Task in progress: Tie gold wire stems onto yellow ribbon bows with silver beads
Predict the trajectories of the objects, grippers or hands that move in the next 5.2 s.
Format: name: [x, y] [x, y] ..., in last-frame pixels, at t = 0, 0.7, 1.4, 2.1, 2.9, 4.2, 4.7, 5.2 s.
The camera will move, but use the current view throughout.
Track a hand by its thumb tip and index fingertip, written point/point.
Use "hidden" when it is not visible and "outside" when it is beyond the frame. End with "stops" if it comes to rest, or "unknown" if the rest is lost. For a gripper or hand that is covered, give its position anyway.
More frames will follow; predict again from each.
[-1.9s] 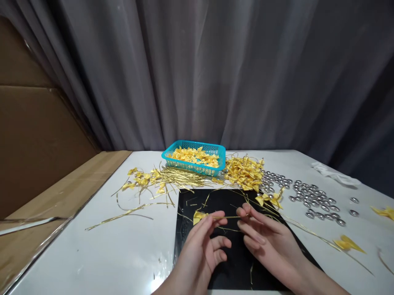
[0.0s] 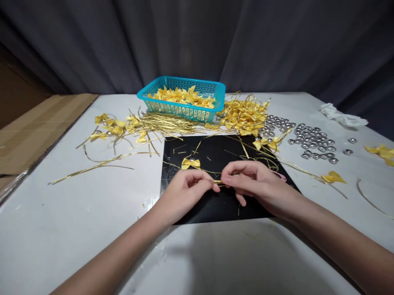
gold wire strand: [218, 182] [219, 184] [217, 183] [217, 184] [211, 186] [218, 194] [218, 194] [217, 191]
yellow ribbon bow with silver bead: [191, 163] [191, 163] [191, 163] [191, 163] [207, 171] [212, 187] stops
left hand: [213, 181]/[220, 194] [219, 179]/[221, 194] [215, 176]/[213, 193] [219, 179]/[216, 197] [204, 170]/[203, 172] [213, 181]/[216, 183] [218, 189]/[214, 187] [216, 194]/[214, 190]
right hand: [219, 178]/[223, 186] [215, 183]/[221, 188] [216, 179]/[215, 185] [213, 186]/[218, 191] [217, 185]/[218, 194] [222, 184]/[219, 190] [221, 184]/[218, 190] [226, 189]/[219, 195]

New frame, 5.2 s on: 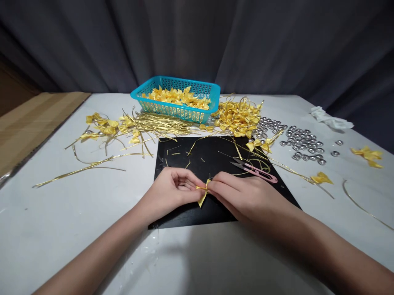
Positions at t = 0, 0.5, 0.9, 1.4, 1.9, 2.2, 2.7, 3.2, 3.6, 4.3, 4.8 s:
gold wire strand: [209, 193] [210, 200] [208, 202] [208, 203] [208, 199] [207, 198] [207, 196] [206, 198] [207, 201] [206, 202] [207, 196]
yellow ribbon bow with silver bead: [204, 191] [205, 199] [204, 202] [204, 203] [204, 198] [202, 197] [203, 194] [203, 196] [203, 197] [201, 194] [202, 193]
left hand: [207, 196]/[206, 192] [208, 198]/[209, 196] [209, 206]/[209, 200] [208, 208]/[209, 203] [209, 199]/[205, 195] [208, 197]/[203, 195] [209, 197]/[205, 192] [209, 196]/[206, 192] [211, 201]/[204, 195] [205, 199]/[201, 194] [207, 193]/[202, 191]
right hand: [218, 191]/[211, 196] [217, 198]/[211, 205] [213, 201]/[213, 212] [212, 199]/[213, 209] [212, 192]/[212, 203] [211, 192]/[211, 202] [213, 189]/[213, 200] [211, 192]/[211, 202] [211, 194]/[211, 204] [210, 190]/[208, 200] [211, 188]/[211, 199]

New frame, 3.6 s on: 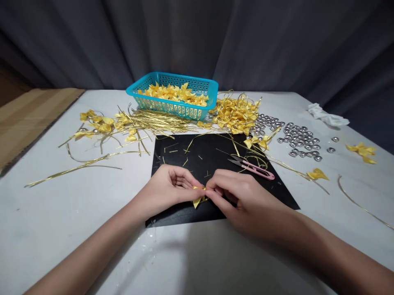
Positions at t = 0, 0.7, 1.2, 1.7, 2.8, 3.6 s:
gold wire strand: [204, 198] [203, 199] [204, 194] [203, 202] [203, 198] [206, 173]
yellow ribbon bow with silver bead: [200, 194] [198, 192] [200, 190] [199, 189] [199, 189] [190, 166]
left hand: [208, 198]/[202, 193] [203, 197]/[199, 191] [205, 190]/[200, 189] [207, 198]/[200, 189] [202, 198]/[197, 190] [191, 165]/[184, 166]
right hand: [209, 191]/[209, 201] [208, 187]/[205, 198] [209, 185]/[208, 196] [208, 185]/[208, 196] [208, 186]/[207, 195] [224, 172]/[225, 183]

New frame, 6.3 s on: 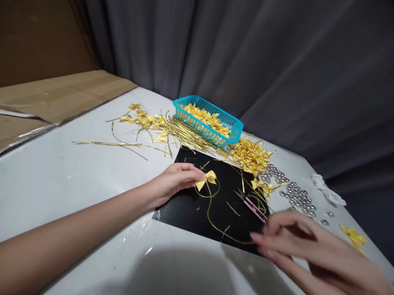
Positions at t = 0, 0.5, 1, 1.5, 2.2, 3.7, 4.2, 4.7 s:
gold wire strand: [209, 210] [216, 204] [212, 207] [212, 207] [209, 205] stops
yellow ribbon bow with silver bead: [206, 178] [212, 185] [212, 188] [212, 188] [211, 189] stops
left hand: [207, 177]/[204, 176] [211, 183]/[210, 184] [212, 184]/[212, 184] [212, 185]/[211, 185] [211, 186]/[209, 188] [211, 188]/[209, 187] [211, 187]/[209, 189] [211, 189]/[209, 190]
right hand: [260, 246]/[250, 247] [232, 200]/[226, 195] [228, 205]/[222, 201] [228, 202]/[221, 200] [226, 201]/[216, 200] [224, 204]/[217, 196] stops

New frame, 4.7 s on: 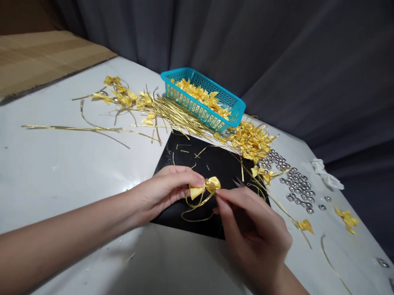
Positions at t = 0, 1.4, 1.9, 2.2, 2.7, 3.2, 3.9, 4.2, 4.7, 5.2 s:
yellow ribbon bow with silver bead: [205, 187] [204, 190] [206, 190] [206, 190] [206, 190] [205, 192] [204, 191] [203, 191] [204, 192] [200, 180]
left hand: [206, 183]/[203, 185] [205, 188]/[201, 188] [207, 189]/[206, 187] [209, 190]/[206, 191] [209, 190]/[205, 191] [207, 189]/[202, 190] [204, 188]/[202, 189] [206, 188]/[203, 190] [207, 190]/[202, 191] [203, 178]/[194, 181]

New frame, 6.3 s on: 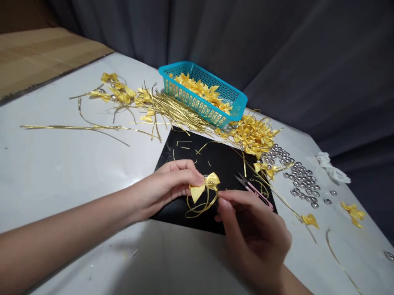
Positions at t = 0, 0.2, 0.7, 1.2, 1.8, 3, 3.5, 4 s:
gold wire strand: [203, 211] [203, 211] [202, 211] [202, 211] [201, 211] [196, 209] [196, 211] [190, 213]
yellow ribbon bow with silver bead: [205, 184] [205, 184] [204, 184] [204, 184] [204, 188] [205, 192] [206, 192] [207, 194]
left hand: [206, 180]/[198, 180] [206, 181]/[200, 180] [206, 180]/[199, 181] [205, 182]/[198, 182] [207, 184]/[198, 185] [208, 187]/[198, 188] [208, 189]/[200, 190] [211, 196]/[204, 195]

